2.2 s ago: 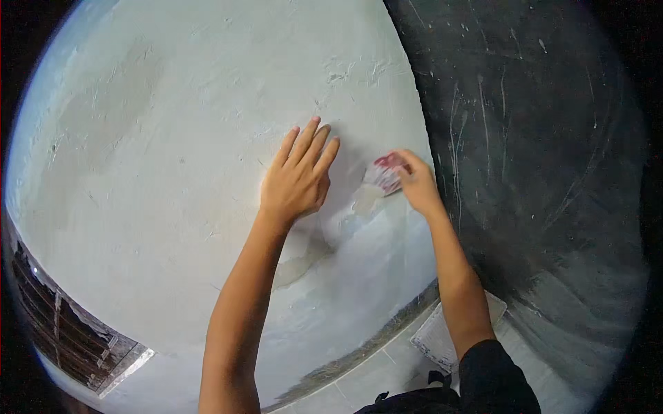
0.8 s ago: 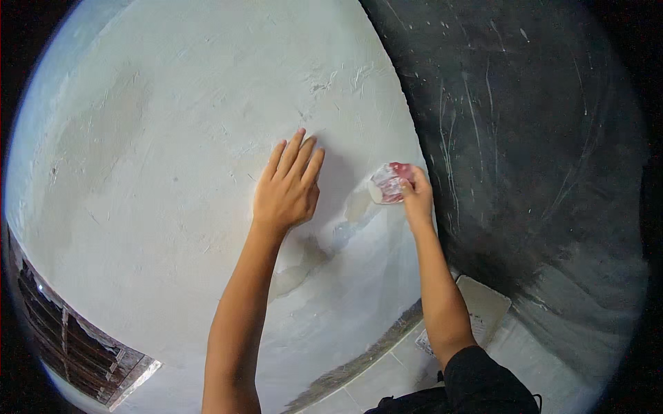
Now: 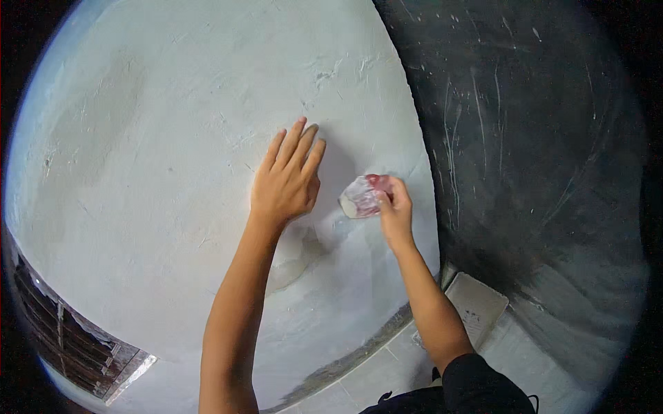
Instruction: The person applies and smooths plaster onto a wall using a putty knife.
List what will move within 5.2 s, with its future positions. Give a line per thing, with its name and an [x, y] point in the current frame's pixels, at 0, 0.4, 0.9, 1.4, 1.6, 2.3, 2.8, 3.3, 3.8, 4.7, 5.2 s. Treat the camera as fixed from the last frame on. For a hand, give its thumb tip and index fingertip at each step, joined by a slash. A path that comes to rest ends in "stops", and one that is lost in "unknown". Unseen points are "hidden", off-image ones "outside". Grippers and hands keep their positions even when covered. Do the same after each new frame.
red plastic putty scraper: [366, 196] [372, 200] [397, 184] [382, 186] [401, 184] [389, 183] [409, 199] [424, 247] [429, 263] [431, 272] [432, 276]
left hand: [309, 170]/[319, 140] [311, 172]/[322, 139] [313, 172]/[322, 139] [310, 174]/[320, 141] [314, 174]/[325, 139] [311, 172]/[322, 140] [328, 185]/[339, 157] [388, 263]/[395, 244] [393, 293]/[396, 277] [404, 321]/[404, 304] [403, 327]/[403, 311]
right hand: [379, 195]/[380, 180] [383, 200]/[383, 185] [405, 184]/[409, 171] [398, 184]/[398, 170] [409, 183]/[410, 171] [396, 182]/[396, 168] [418, 201]/[421, 190] [433, 244]/[432, 238] [432, 260]/[430, 256] [438, 270]/[430, 265] [434, 274]/[433, 270]

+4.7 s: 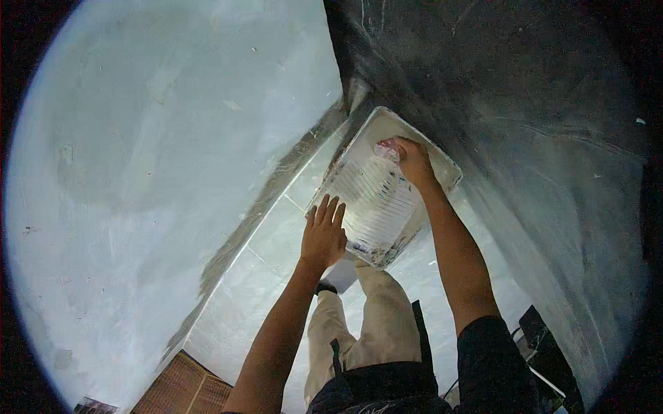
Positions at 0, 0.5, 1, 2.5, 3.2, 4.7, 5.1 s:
red plastic putty scraper: [390, 150] [390, 155] [400, 163] [328, 155] [310, 196] [224, 214] [227, 194]
left hand: [341, 232]/[341, 204] [338, 240]/[338, 213] [332, 248]/[332, 223] [250, 252]/[242, 209] unknown
right hand: [401, 151]/[391, 139] [393, 154]/[392, 145] [405, 161]/[402, 151] [350, 171]/[345, 148] [324, 241]/[316, 193] [245, 233]/[234, 207] [300, 165]/[295, 124]

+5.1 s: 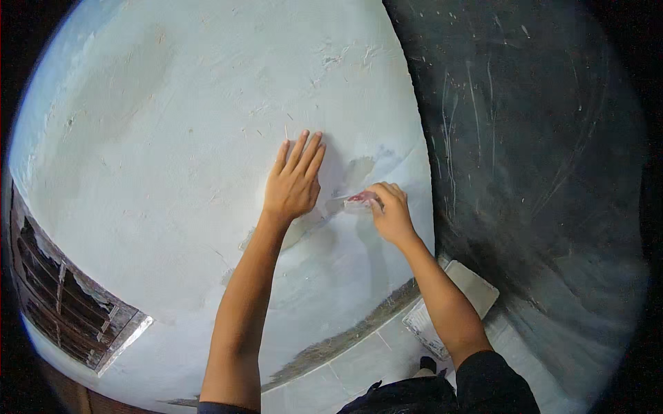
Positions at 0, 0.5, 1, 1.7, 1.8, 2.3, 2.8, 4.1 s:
red plastic putty scraper: [362, 202] [363, 174] [369, 172] [353, 196] [359, 179] [348, 188] [368, 171] [372, 197]
left hand: [312, 177]/[320, 145] [295, 174]/[306, 142] [296, 173]/[305, 144] [295, 173]/[303, 145] [296, 173]/[304, 145] [295, 173]/[302, 146] stops
right hand: [373, 201]/[369, 189] [368, 173]/[367, 163] [376, 170]/[376, 160] [364, 188]/[362, 179] [366, 177]/[364, 167] [356, 182]/[351, 172] [374, 170]/[370, 160] [379, 198]/[381, 183]

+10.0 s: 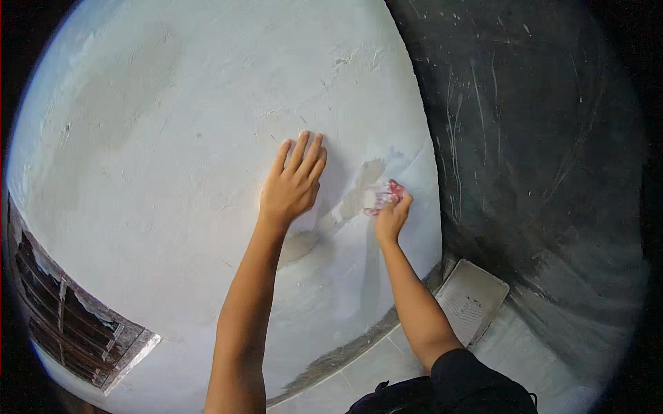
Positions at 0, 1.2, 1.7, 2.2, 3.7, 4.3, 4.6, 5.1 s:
red plastic putty scraper: [384, 199] [430, 243] [443, 249] [440, 259] [454, 253] [451, 237] [451, 238] [456, 257]
left hand: [312, 176]/[320, 149] [404, 262]/[410, 241] [407, 293]/[408, 276] [417, 311]/[416, 295] [436, 308]/[433, 292] [436, 298]/[434, 282] [437, 302]/[434, 286] [440, 306]/[436, 290]
right hand: [393, 197]/[400, 190] [440, 241]/[440, 236] [449, 247]/[448, 243] [444, 256]/[439, 252] [456, 246]/[453, 243] [454, 233]/[450, 228] [453, 235]/[450, 229] [456, 249]/[454, 248]

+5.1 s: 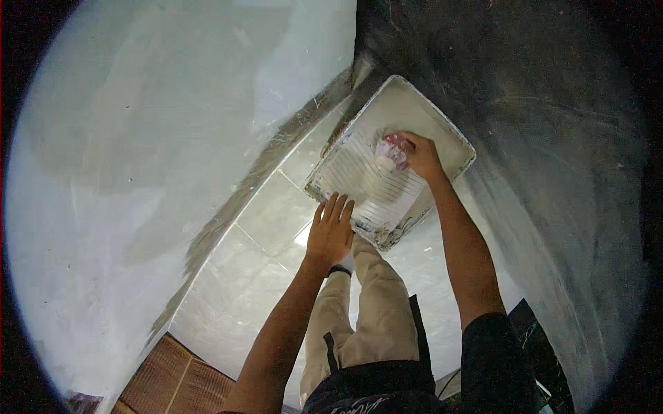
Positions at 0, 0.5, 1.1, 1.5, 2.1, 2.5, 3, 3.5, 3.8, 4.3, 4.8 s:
red plastic putty scraper: [394, 151] [351, 151] [277, 137] [283, 116] [388, 157] [410, 303] outside hidden hidden hidden hidden
left hand: [348, 228]/[349, 200] [297, 218]/[294, 188] [193, 263]/[162, 246] [181, 267]/[154, 278] [192, 323]/[179, 388] [216, 382]/outside unknown
right hand: [400, 141]/[396, 135] [367, 152]/[366, 143] [317, 164]/[292, 108] [326, 132]/[296, 86] [395, 168]/[377, 146] [425, 260]/[440, 272] outside unknown

